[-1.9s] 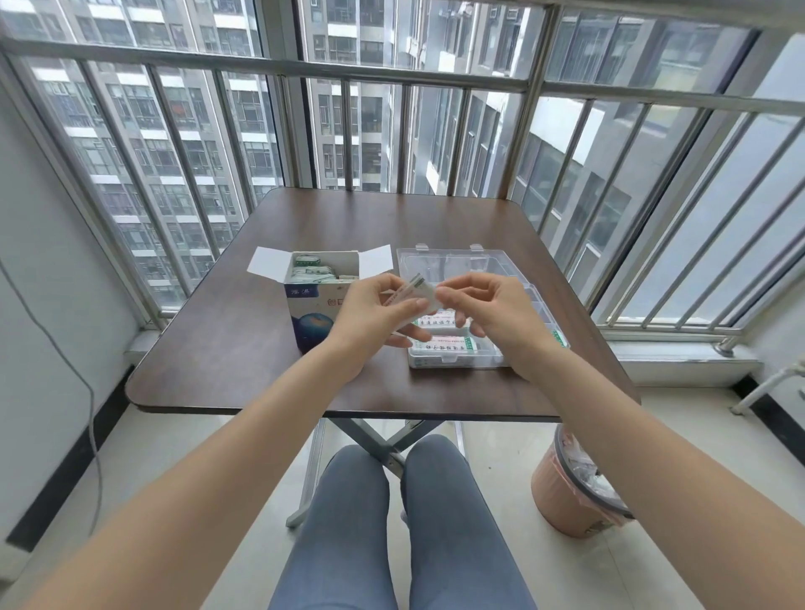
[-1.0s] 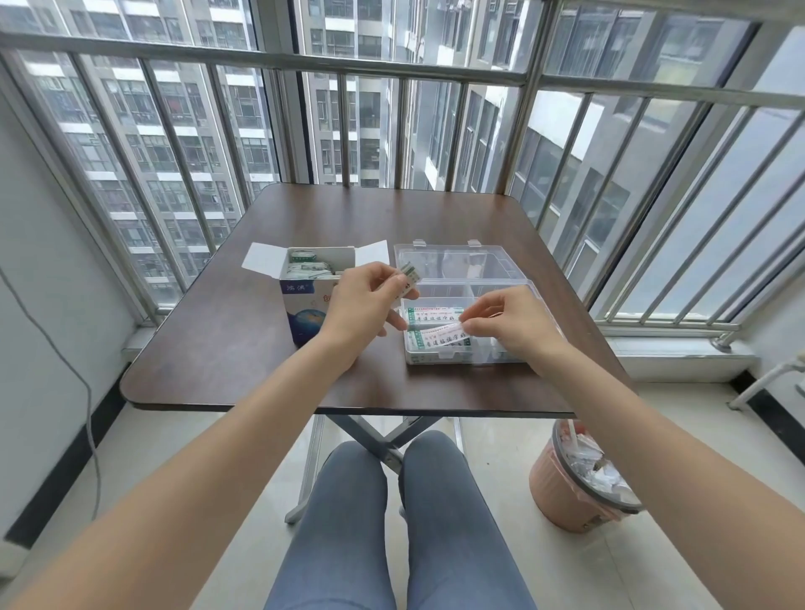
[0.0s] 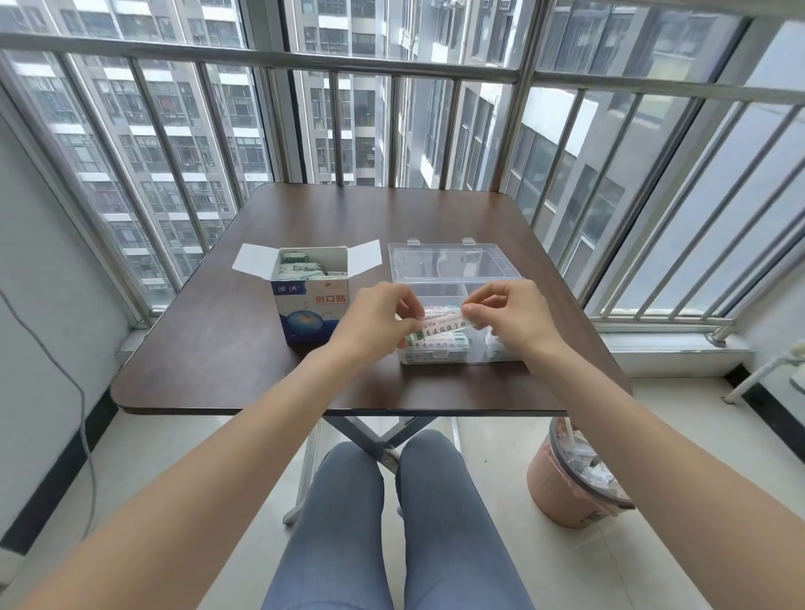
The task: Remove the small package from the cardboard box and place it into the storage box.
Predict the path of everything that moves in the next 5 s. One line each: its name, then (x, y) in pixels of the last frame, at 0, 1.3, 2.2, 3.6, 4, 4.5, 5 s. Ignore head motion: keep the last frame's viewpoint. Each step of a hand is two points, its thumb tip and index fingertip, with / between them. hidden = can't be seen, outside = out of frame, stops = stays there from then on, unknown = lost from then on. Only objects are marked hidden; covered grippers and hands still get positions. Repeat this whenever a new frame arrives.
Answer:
blue and white cardboard box: (311, 298) (314, 299) (320, 311) (321, 311) (322, 307) stops
white and green wrapped bandage: (439, 325) (434, 343) stops
white and green wrapped bandage: hidden hidden hidden (328, 277) (332, 267) (334, 267) (339, 258)
left hand: (423, 320)/(422, 317) (299, 303)/(303, 237) (304, 332)/(310, 267) (304, 327)/(307, 266) (305, 322)/(311, 257) (306, 321)/(314, 258) (305, 314)/(319, 255)
right hand: (463, 309)/(466, 308) (343, 259)/(346, 253) (324, 273)/(328, 277) (336, 256)/(331, 254) (343, 254)/(325, 241) (342, 259)/(319, 254) (346, 250)/(342, 241)

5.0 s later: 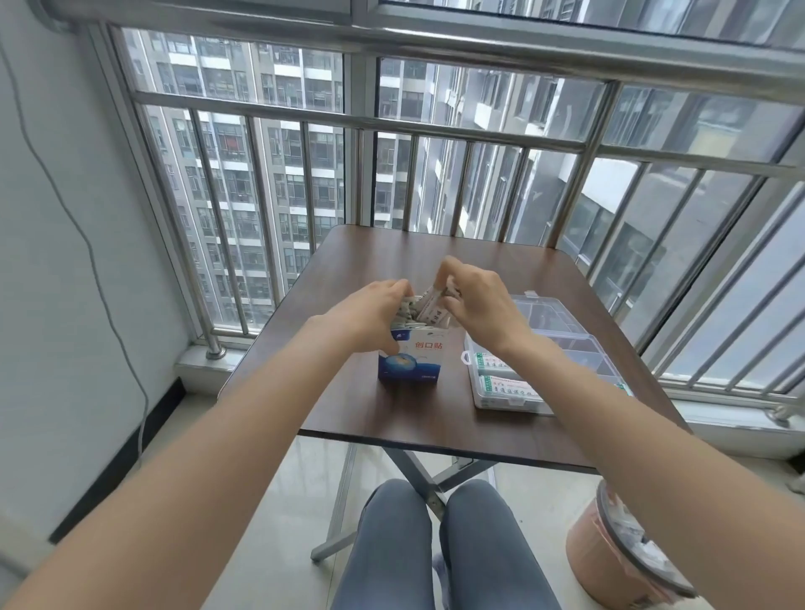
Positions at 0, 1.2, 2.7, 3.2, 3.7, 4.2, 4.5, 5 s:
white and green wrapped bandage: hidden (560, 329) (602, 348) (589, 375) stops
white and green wrapped bandage: (434, 302) (533, 312) (558, 307) (553, 314) (571, 331) (566, 328) (568, 332) (577, 311)
left hand: (395, 349)/(411, 297) (549, 335)/(556, 335) (568, 338)/(566, 327) (545, 331)/(551, 325) (553, 343)/(555, 342) (546, 343)/(549, 342) (545, 346)/(548, 347) (598, 326)/(596, 329)
right hand: (441, 296)/(439, 287) (557, 333)/(564, 325) (605, 337)/(615, 341) (584, 365)/(589, 362) (593, 362)/(586, 365) (593, 352)/(595, 365) (590, 349)/(589, 360) (594, 334)/(596, 337)

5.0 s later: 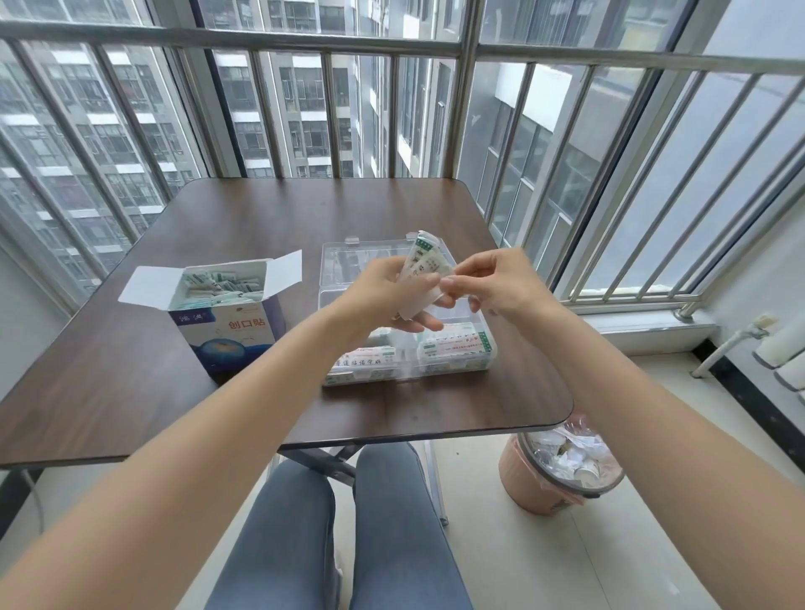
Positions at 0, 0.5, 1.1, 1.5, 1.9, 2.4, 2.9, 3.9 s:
white and green wrapped bandage: (423, 297) (462, 274) (436, 320) (440, 331) (444, 332) (449, 332) (447, 330) hidden
white and green wrapped bandage: hidden hidden hidden hidden hidden hidden (434, 271) (442, 326)
white and green wrapped bandage: (419, 258) (406, 249) (429, 279) (426, 277) (430, 285) (432, 286) (421, 258) (417, 269)
left hand: (440, 274)/(444, 276) (414, 265)/(419, 263) (420, 293)/(413, 294) (423, 291)/(413, 297) (427, 297)/(423, 296) (429, 300)/(419, 301) (447, 284)/(450, 283) (404, 284)/(412, 286)
right hand: (440, 282)/(446, 285) (479, 246)/(482, 267) (453, 314)/(442, 314) (450, 310)/(438, 316) (454, 310)/(442, 324) (465, 307)/(445, 317) (440, 281)/(449, 281) (463, 308)/(454, 307)

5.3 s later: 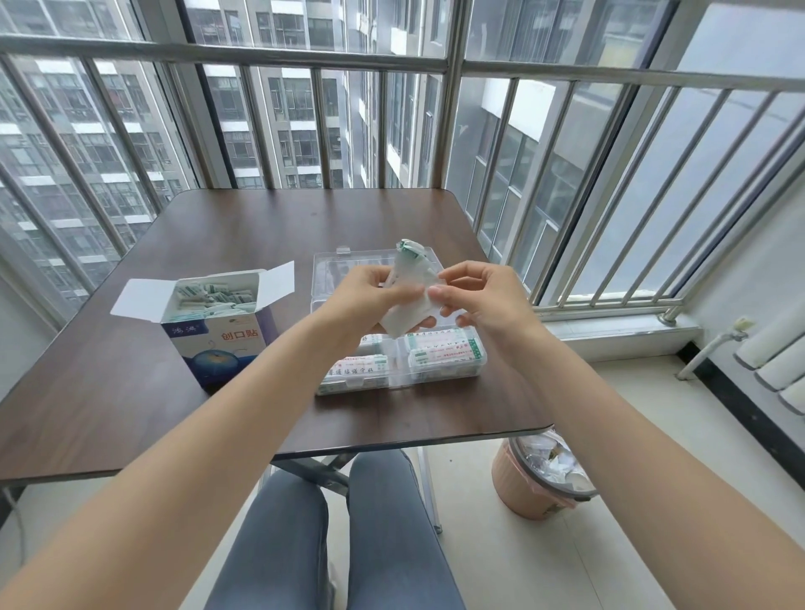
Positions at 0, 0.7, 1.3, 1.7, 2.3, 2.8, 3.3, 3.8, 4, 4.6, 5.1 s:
white and green wrapped bandage: (411, 308) (427, 292) (431, 296) (436, 319) (434, 336) (437, 335) (438, 336) (438, 336) (438, 336) hidden hidden
white and green wrapped bandage: hidden hidden hidden hidden hidden hidden hidden (425, 288) (425, 289) (428, 321) (430, 331)
white and green wrapped bandage: (406, 265) (407, 267) (405, 256) (401, 269) (416, 287) (415, 291) (425, 271) (412, 268) (414, 268) (394, 265) (418, 282)
left hand: (425, 287)/(431, 286) (417, 272)/(427, 289) (406, 268)/(418, 275) (396, 274)/(406, 283) (405, 296)/(402, 308) (406, 302)/(408, 312) (429, 289)/(435, 296) (423, 284)/(430, 286) (414, 277)/(429, 287) (387, 276)/(397, 283) (405, 282)/(403, 302)
right hand: (428, 295)/(435, 288) (443, 281)/(460, 278) (444, 300)/(443, 287) (445, 312)/(440, 306) (448, 321)/(441, 322) (443, 321)/(444, 316) (426, 270)/(431, 267) (432, 283)/(435, 269) (433, 280)/(438, 266) (437, 308)/(442, 302) (445, 319)/(447, 309)

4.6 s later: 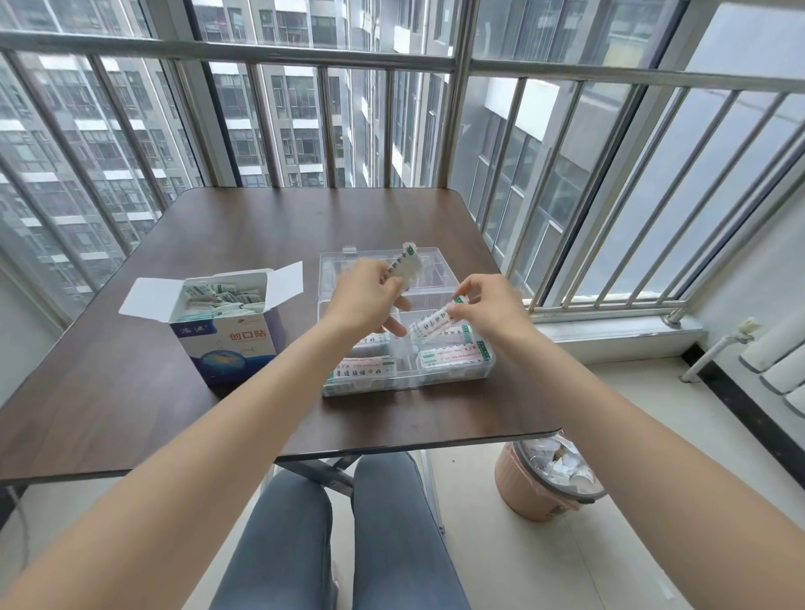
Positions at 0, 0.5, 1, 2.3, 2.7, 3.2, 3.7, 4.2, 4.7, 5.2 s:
white and green wrapped bandage: (435, 322) (437, 332) (437, 333) (444, 337) (444, 337) hidden hidden hidden hidden hidden
white and green wrapped bandage: hidden hidden hidden (446, 280) (443, 318) (442, 337) (445, 334) hidden hidden hidden
white and green wrapped bandage: (401, 265) (425, 283) (434, 293) (419, 262) (398, 267) (426, 294) (438, 299) (443, 333) stops
left hand: (395, 277)/(404, 284) (412, 283)/(410, 303) (414, 293)/(415, 309) (417, 262)/(428, 281) (389, 270)/(409, 287) (419, 289)/(417, 298) (434, 294)/(434, 295) (417, 318)/(431, 318) (417, 320)/(430, 321) (422, 296)/(421, 291)
right hand: (444, 309)/(449, 304) (452, 320)/(454, 311) (456, 317)/(445, 314) (474, 255)/(469, 271) (453, 317)/(455, 311) (451, 323)/(441, 327) (442, 299)/(443, 299) (455, 322)/(449, 319) (457, 325)/(449, 323) (449, 298)/(446, 299)

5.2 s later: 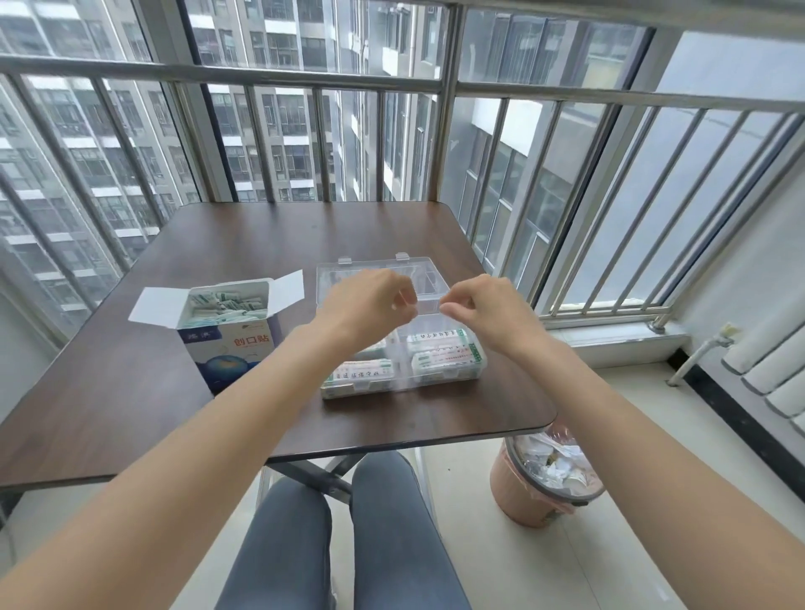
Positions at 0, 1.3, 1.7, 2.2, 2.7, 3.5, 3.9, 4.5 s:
blue and white cardboard box: (234, 336) (223, 354) (229, 352) (230, 351) (235, 345) (231, 340) stops
bunch of wrapped bandages: hidden (238, 320) (249, 314) (230, 325) (235, 289) (365, 266) (400, 270) (425, 270)
left hand: (415, 301)/(414, 296) (212, 373)/(210, 298) (215, 370)/(216, 295) (215, 369)/(216, 296) (219, 360)/(219, 268) (369, 273)/(374, 276) (409, 292)/(408, 267) (430, 273)/(437, 278)
right hand: (440, 302)/(438, 304) (237, 325)/(253, 310) (259, 287)/(264, 290) (227, 311)/(224, 318) (245, 264)/(246, 262) (384, 271)/(387, 261) (428, 273)/(429, 264) (452, 291)/(455, 286)

